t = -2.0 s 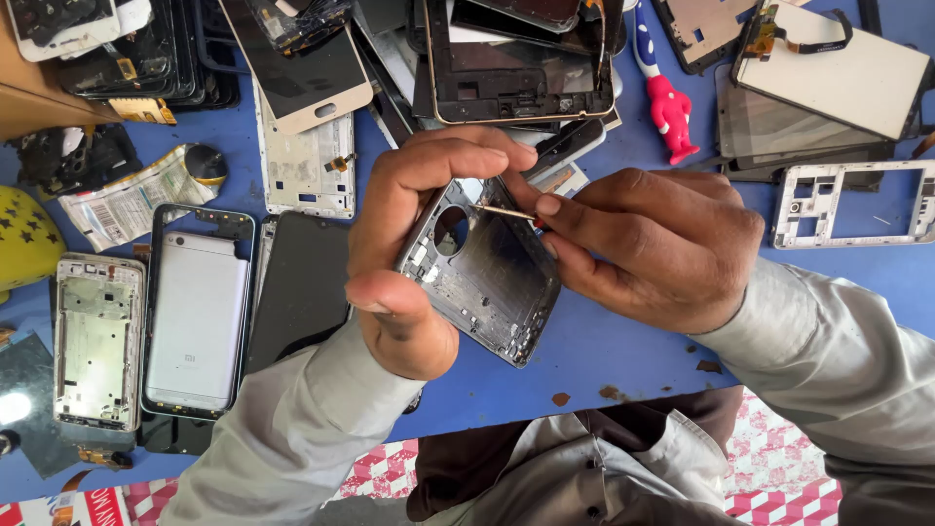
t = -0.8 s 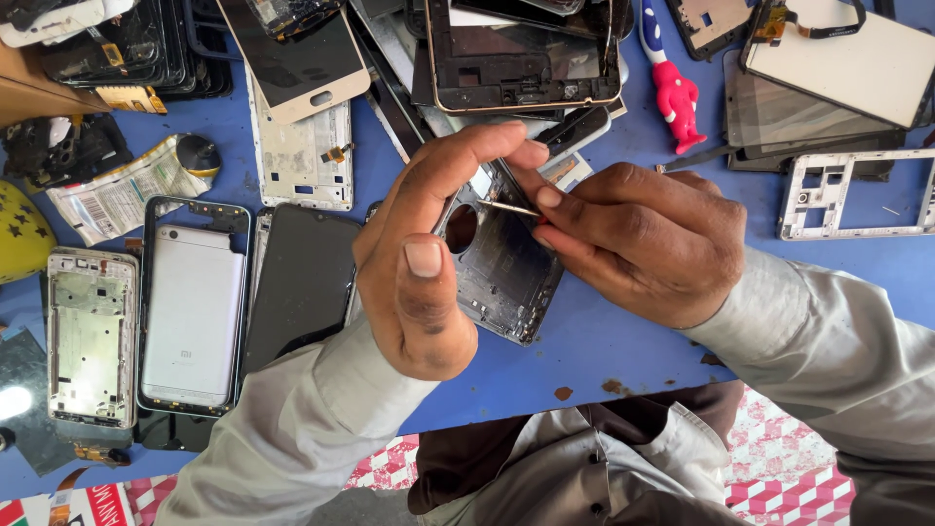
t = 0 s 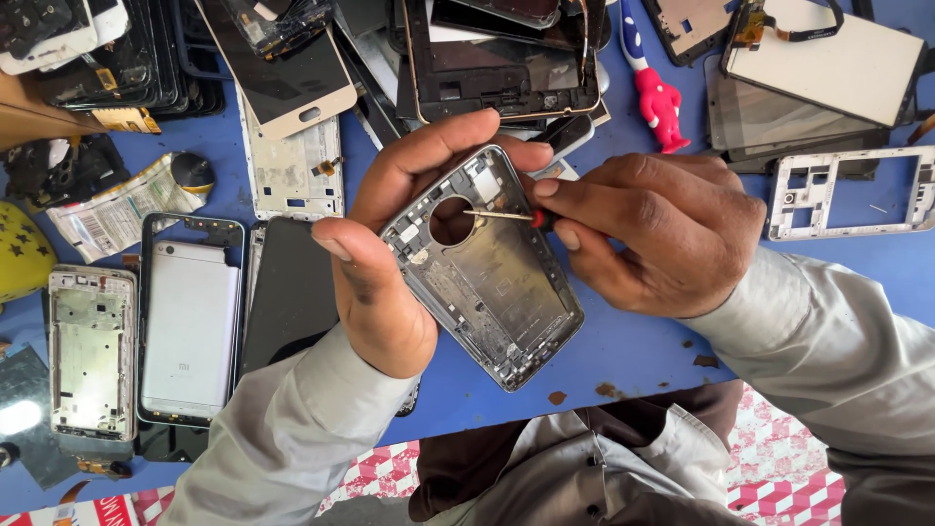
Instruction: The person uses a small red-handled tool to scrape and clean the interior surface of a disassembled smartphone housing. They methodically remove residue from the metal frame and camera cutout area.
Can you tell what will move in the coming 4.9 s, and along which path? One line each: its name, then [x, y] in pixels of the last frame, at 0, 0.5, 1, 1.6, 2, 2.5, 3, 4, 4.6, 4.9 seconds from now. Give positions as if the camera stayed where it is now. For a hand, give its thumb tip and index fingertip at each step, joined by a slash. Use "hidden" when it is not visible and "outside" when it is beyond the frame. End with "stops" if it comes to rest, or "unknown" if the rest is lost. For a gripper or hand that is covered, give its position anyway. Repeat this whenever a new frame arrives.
gray metal phone housing with round camera cutout: [482, 267] [475, 266] [473, 270] [478, 284] [475, 300] [493, 318] [539, 191] [499, 139] [519, 140] [528, 146]
small red-handled screwdriver: [541, 219] [561, 202] [554, 201] [552, 197] [547, 233] [577, 208] [678, 76] [676, 66] [534, 192] [530, 197]
left hand: [317, 237]/[485, 123] [296, 216]/[480, 132] [299, 220]/[481, 146] [295, 249]/[516, 165] [283, 183]/[520, 183] [348, 183]/[554, 141] [392, 133]/[583, 154] [244, 121]/[466, 60] [358, 132]/[504, 85] [383, 148]/[519, 103]
right hand: [552, 211]/[558, 185] [545, 220]/[573, 160] [535, 208]/[568, 169] [538, 205]/[567, 164] [524, 241]/[570, 174] [540, 219]/[570, 194] [637, 87]/[679, 117] [643, 85]/[687, 99] [529, 203]/[533, 158] [527, 211]/[528, 168]

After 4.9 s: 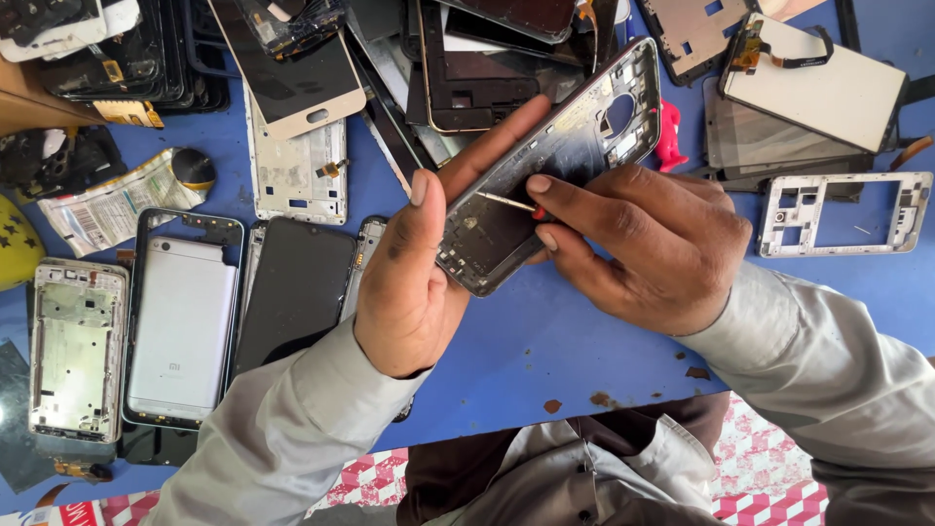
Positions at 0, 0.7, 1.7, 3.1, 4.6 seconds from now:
gray metal phone housing with round camera cutout: [544, 164] [545, 164] [564, 150] [568, 144] [559, 149]
small red-handled screwdriver: [541, 212] [540, 216] [560, 195] [537, 224] [619, 115]
left hand: [408, 162]/[532, 121] [403, 153]/[532, 117] [447, 175]/[527, 119] [436, 201]/[516, 119] [487, 203]/[503, 111]
right hand: [536, 226]/[541, 184] [536, 228]/[545, 187] [557, 202]/[569, 164] [537, 230]/[541, 195] [621, 126]/[638, 82]

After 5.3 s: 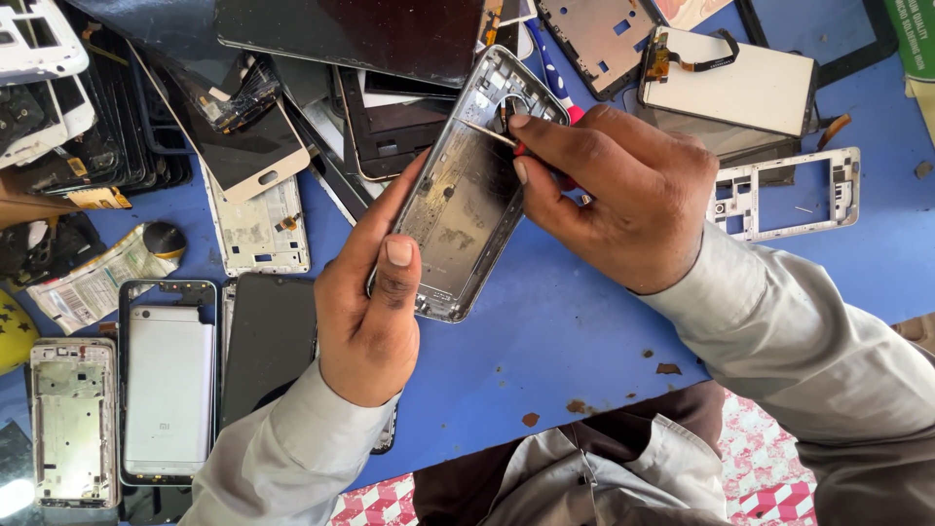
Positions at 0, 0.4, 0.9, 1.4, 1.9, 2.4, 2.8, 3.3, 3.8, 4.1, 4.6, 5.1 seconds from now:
gray metal phone housing with round camera cutout: [470, 184] [470, 185] [470, 186] [473, 186] [472, 187] [473, 189] [476, 189] [478, 189] [478, 185] [480, 185] [485, 185] [507, 192]
small red-handled screwdriver: [520, 148] [523, 142] [531, 126] [541, 123] [542, 122] [540, 124] [541, 126] [553, 112] [555, 106] [553, 114] [562, 106] [571, 117]
left hand: [401, 245]/[421, 163] [398, 244]/[421, 168] [399, 245]/[421, 164] [404, 248]/[422, 169] [401, 251]/[419, 171] [405, 252]/[418, 176] [413, 252]/[421, 174] [412, 249]/[419, 177] [415, 252]/[421, 178] [423, 256]/[423, 180] [432, 258]/[428, 182] [478, 279]/[456, 186]
right hand: [523, 153]/[524, 121] [527, 143]/[530, 115] [541, 135]/[541, 109] [547, 125]/[549, 95] [550, 127]/[553, 95] [545, 130]/[552, 97] [554, 137]/[558, 103] [557, 115]/[563, 88] [563, 110]/[568, 84] [557, 115]/[565, 82] [560, 108]/[572, 76] [586, 131]/[628, 54]

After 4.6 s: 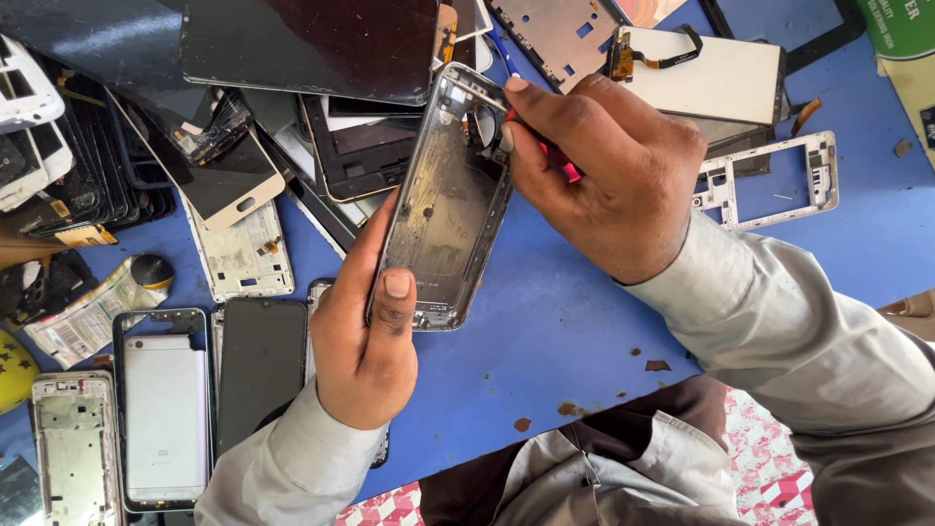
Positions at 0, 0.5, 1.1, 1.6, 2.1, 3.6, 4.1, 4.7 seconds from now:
gray metal phone housing with round camera cutout: [449, 199] [469, 204] [475, 219] [440, 298] [429, 308] [443, 322] stops
small red-handled screwdriver: [514, 117] [525, 126] [519, 133] [462, 262] [456, 268] [434, 267] stops
left hand: [399, 275]/[394, 199] [445, 293]/[420, 201] [490, 314]/[444, 208] [469, 311]/[473, 234] [473, 318]/[458, 235] [444, 277]/[456, 230] [447, 281]/[458, 234] [434, 275]/[450, 218]
right hand: [514, 118]/[519, 87] [542, 139]/[572, 61] [521, 143]/[511, 84] [473, 252]/[441, 221] [449, 259]/[420, 219] [458, 259]/[429, 250] [459, 257]/[428, 252] [453, 268]/[431, 243]

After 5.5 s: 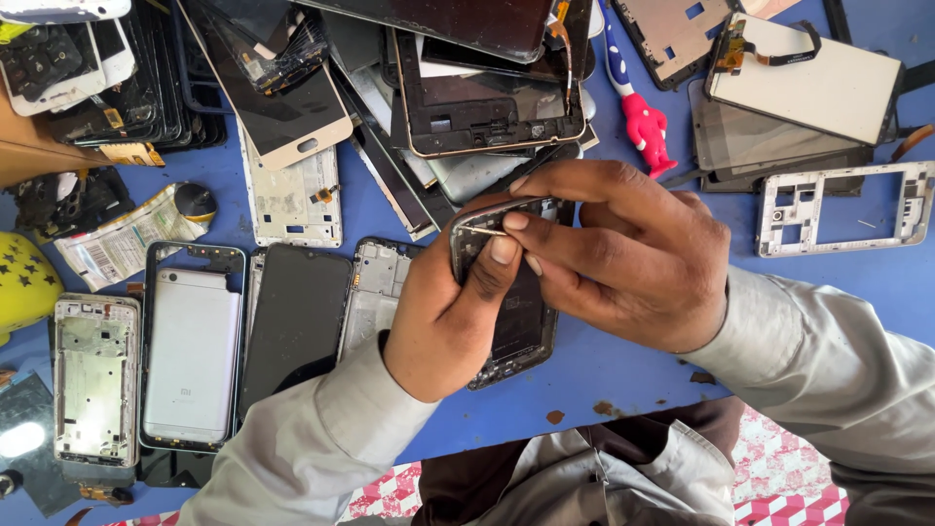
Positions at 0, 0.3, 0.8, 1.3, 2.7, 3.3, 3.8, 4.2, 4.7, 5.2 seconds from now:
gray metal phone housing with round camera cutout: [511, 295] [515, 298] [513, 300] [511, 296] [507, 297] [494, 302] [494, 307] [501, 301] [498, 279] [485, 260]
small red-handled screwdriver: [511, 235] [509, 248] [507, 249] [508, 235] [513, 247] [508, 284] [508, 293] [520, 289] [547, 170] [513, 223]
left hand: [508, 244]/[532, 201] [509, 259]/[529, 195] [507, 257]/[528, 189] [507, 239]/[531, 238] [417, 262]/[527, 201] [346, 248]/[525, 198] [347, 268]/[518, 211] [396, 250]/[519, 214] [354, 228]/[498, 169] [349, 212]/[487, 161]
right hand: [525, 244]/[514, 215] [537, 241]/[515, 224] [531, 243]/[512, 227] [532, 245]/[512, 213] [530, 239]/[519, 225] [524, 273]/[488, 266] [520, 296]/[491, 283] [526, 296]/[506, 272] [564, 179]/[561, 157] [531, 241]/[526, 217]

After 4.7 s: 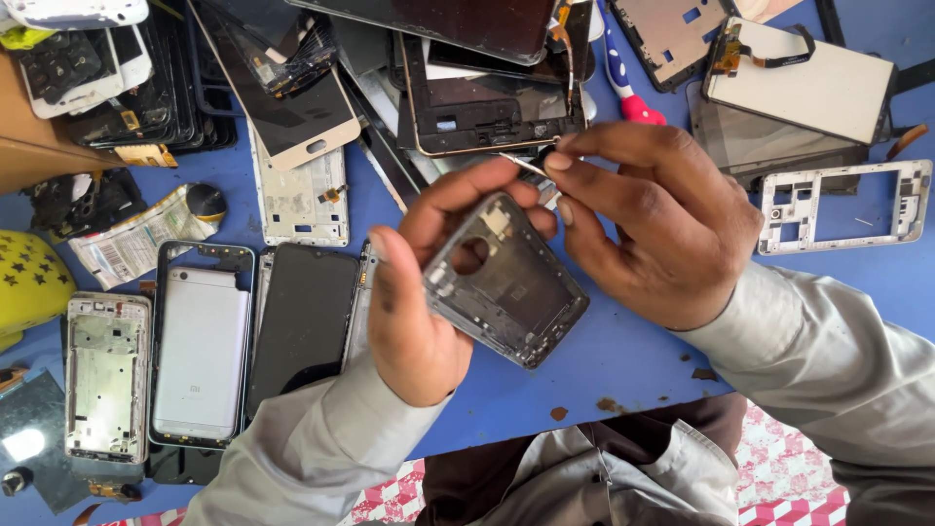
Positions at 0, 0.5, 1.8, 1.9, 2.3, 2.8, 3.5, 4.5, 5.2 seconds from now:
gray metal phone housing with round camera cutout: [505, 281] [494, 262] [500, 261] [497, 265] [499, 281] [507, 286] [522, 275] [511, 282] [509, 278]
small red-handled screwdriver: [554, 175] [520, 227] [508, 258] [509, 254] [504, 266] [490, 306] [512, 300] [497, 270] [504, 289]
left hand: [369, 230]/[505, 175] [364, 214]/[495, 167] [383, 217]/[503, 171] [373, 219]/[506, 178] [374, 235]/[504, 210] [404, 239]/[527, 228] [402, 233]/[523, 209] [346, 261]/[517, 202] [343, 292]/[524, 203]
right hand: [570, 185]/[567, 163] [537, 245]/[533, 220] [534, 276]/[517, 248] [534, 275]/[515, 243] [531, 279]/[511, 260] [505, 312]/[493, 301] [517, 294]/[506, 292] [525, 283]/[507, 261] [510, 294]/[499, 281]

